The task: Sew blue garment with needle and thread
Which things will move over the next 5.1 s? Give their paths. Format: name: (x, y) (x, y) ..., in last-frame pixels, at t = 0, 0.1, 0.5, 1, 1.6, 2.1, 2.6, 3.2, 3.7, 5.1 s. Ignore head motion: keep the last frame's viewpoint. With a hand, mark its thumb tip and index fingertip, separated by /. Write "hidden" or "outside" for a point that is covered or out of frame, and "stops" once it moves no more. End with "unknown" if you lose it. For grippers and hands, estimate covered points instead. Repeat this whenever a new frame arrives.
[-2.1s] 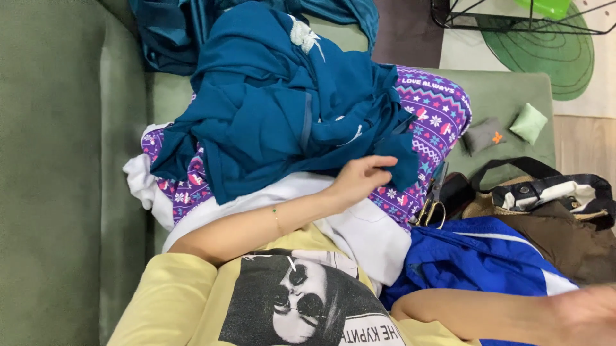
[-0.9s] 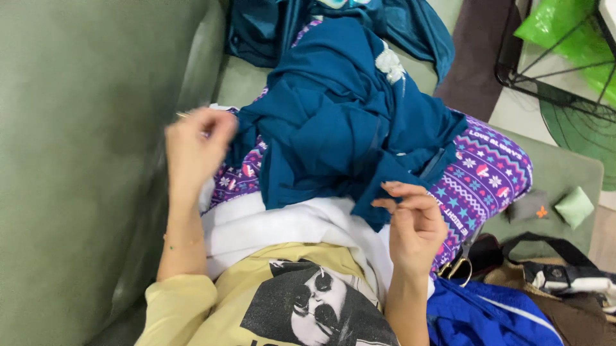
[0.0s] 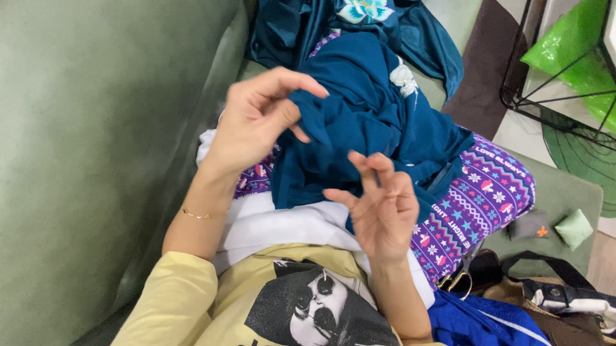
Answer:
sewing needle with thread: hidden hidden hidden (328, 155) (321, 155) (316, 155) (319, 155) (321, 154) (321, 156) (326, 170)
left hand: (303, 101)/(318, 95) (323, 116)/(333, 116) (319, 141)/(321, 128) (304, 182)/(302, 150) (276, 163)/(270, 140) (295, 179)/(286, 147) (297, 190)/(299, 152) (302, 186)/(294, 154) (299, 187)/(290, 148) (308, 193)/(301, 163)
right hand: (385, 198)/(385, 197) (382, 198)/(382, 197) (379, 205)/(384, 208) (351, 193)/(352, 195) (315, 187)/(316, 183) (302, 181)/(312, 164) (304, 187)/(316, 165) (305, 186)/(319, 166) (304, 188)/(319, 165) (315, 192)/(325, 182)

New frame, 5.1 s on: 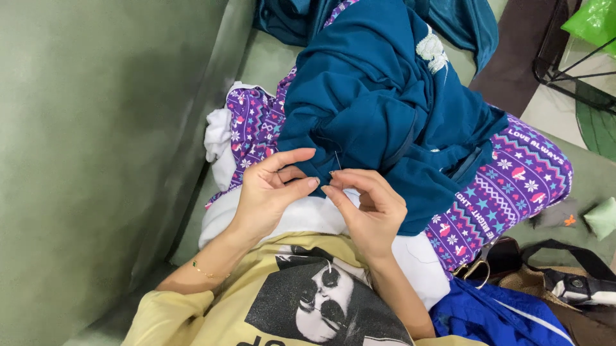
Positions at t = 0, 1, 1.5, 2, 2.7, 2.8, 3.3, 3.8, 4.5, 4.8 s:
teal blue garment with white flower applique: (388, 104) (387, 105) (389, 112) (398, 125) (403, 158) (397, 161) (383, 170) (373, 165) (371, 162) (373, 154)
sewing needle with thread: (338, 161) (336, 155) hidden hidden hidden hidden hidden hidden (490, 76) (466, 61)
left hand: (317, 184)/(309, 150) (313, 179)/(308, 151) (328, 208)/(342, 116) (385, 168)/(491, 96) (381, 171)/(487, 103) (368, 164)/(461, 113) (378, 157)/(418, 132) (366, 157)/(408, 134) (357, 173)/(365, 181) (380, 196)/(375, 196)
right hand: (325, 185)/(336, 174) (324, 181)/(337, 167) (340, 178)/(352, 145) (466, 148)/(504, 92) (416, 186)/(443, 105) (429, 182)/(462, 107) (443, 167)/(493, 121) (440, 134)/(501, 126) (426, 143)/(479, 89) (393, 167)/(426, 81)

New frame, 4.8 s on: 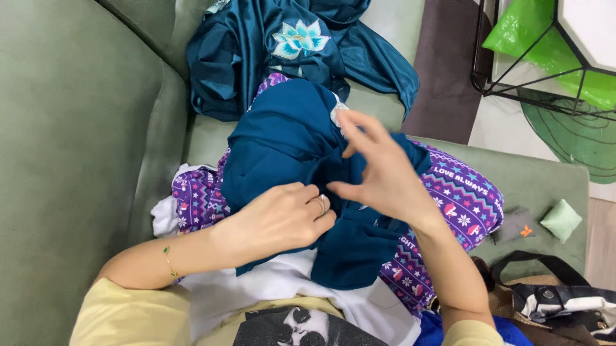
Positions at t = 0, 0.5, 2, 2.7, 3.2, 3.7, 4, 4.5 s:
teal blue garment with white flower applique: (313, 178) (312, 172) (309, 184) (315, 173) (318, 168) stops
sewing needle with thread: (370, 86) (339, 71) hidden hidden (306, 214) (307, 213) (307, 215) (310, 222)
left hand: (327, 214)/(322, 215) (301, 210)/(300, 215) (262, 190)/(267, 164) (293, 219)/(290, 192) (297, 216)/(293, 190) (299, 216)/(294, 189) (298, 216)/(294, 188) (300, 222)/(298, 193)
right hand: (334, 185)/(336, 110) (351, 153)/(339, 80) (312, 194)/(312, 189) (311, 224)/(308, 222) (314, 229)/(315, 217) (315, 227)/(316, 216) (316, 226)/(315, 218) (315, 224)/(317, 224)

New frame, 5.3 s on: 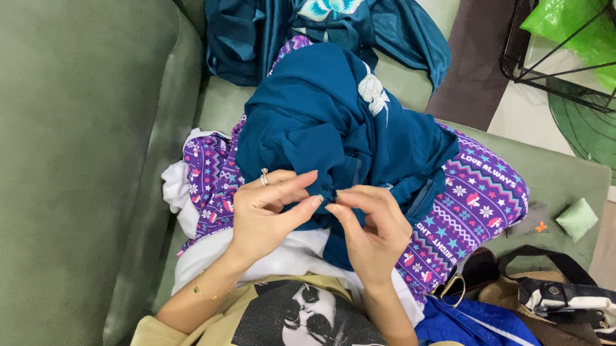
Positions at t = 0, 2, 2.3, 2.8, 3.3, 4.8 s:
sewing needle with thread: (330, 199) hidden hidden (314, 198) (316, 200) (318, 207)
left hand: (319, 201)/(316, 174) (294, 175)/(286, 142) (303, 193)/(296, 158) (306, 199)/(299, 163) (307, 201)/(301, 167) (309, 205)/(306, 176)

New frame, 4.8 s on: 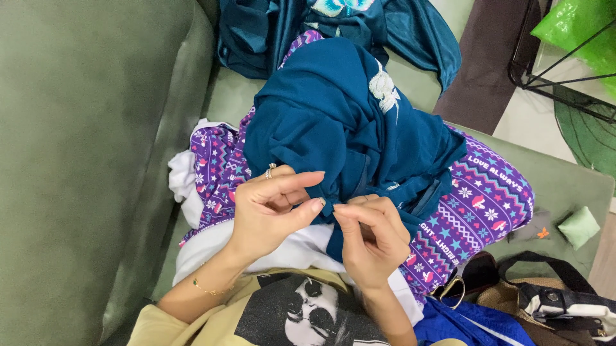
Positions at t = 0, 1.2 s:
right hand: (339, 205)/(340, 207) (335, 216)/(330, 216)

